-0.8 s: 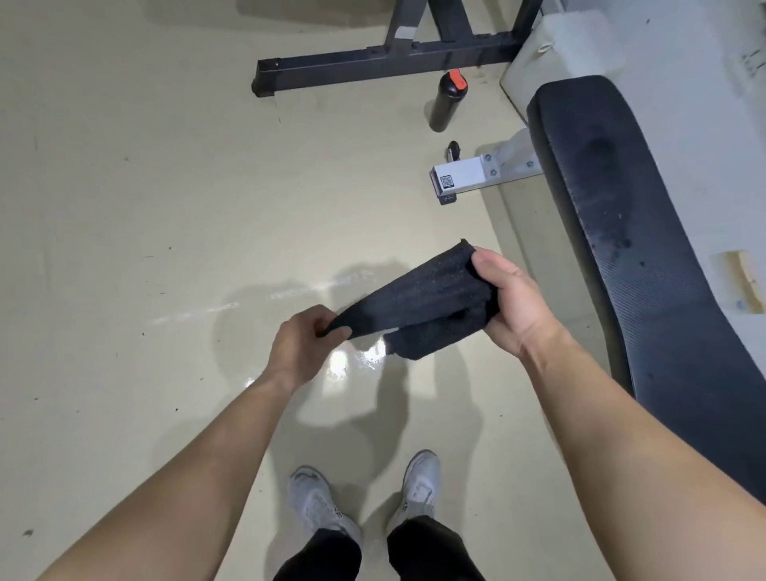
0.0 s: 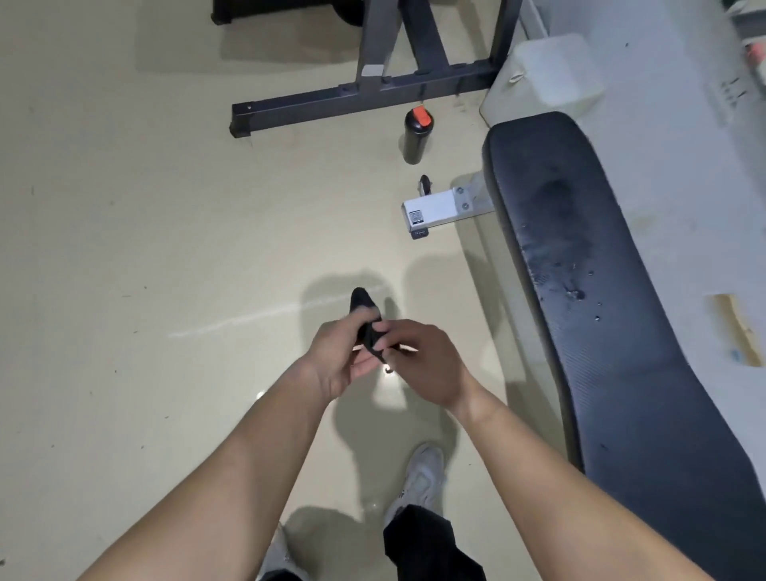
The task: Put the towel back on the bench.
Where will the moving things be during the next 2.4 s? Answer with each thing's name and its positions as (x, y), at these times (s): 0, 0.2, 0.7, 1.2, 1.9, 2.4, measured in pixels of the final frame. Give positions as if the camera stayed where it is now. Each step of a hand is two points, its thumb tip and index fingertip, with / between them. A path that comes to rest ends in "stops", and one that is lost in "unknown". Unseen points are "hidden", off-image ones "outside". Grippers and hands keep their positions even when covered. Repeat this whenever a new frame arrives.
black towel: (365, 321) (424, 300) (458, 190) (527, 218) (573, 178) (564, 193)
left hand: (378, 319)/(381, 327) (407, 306)/(413, 303) (446, 115)/(461, 117) (518, 206)/(532, 215) (542, 180)/(548, 193) (524, 222)/(522, 230)
right hand: (389, 353)/(374, 351) (445, 316)/(435, 303) (456, 254)/(440, 252) (550, 191)/(497, 205) (565, 205)/(551, 187) (543, 241)/(547, 214)

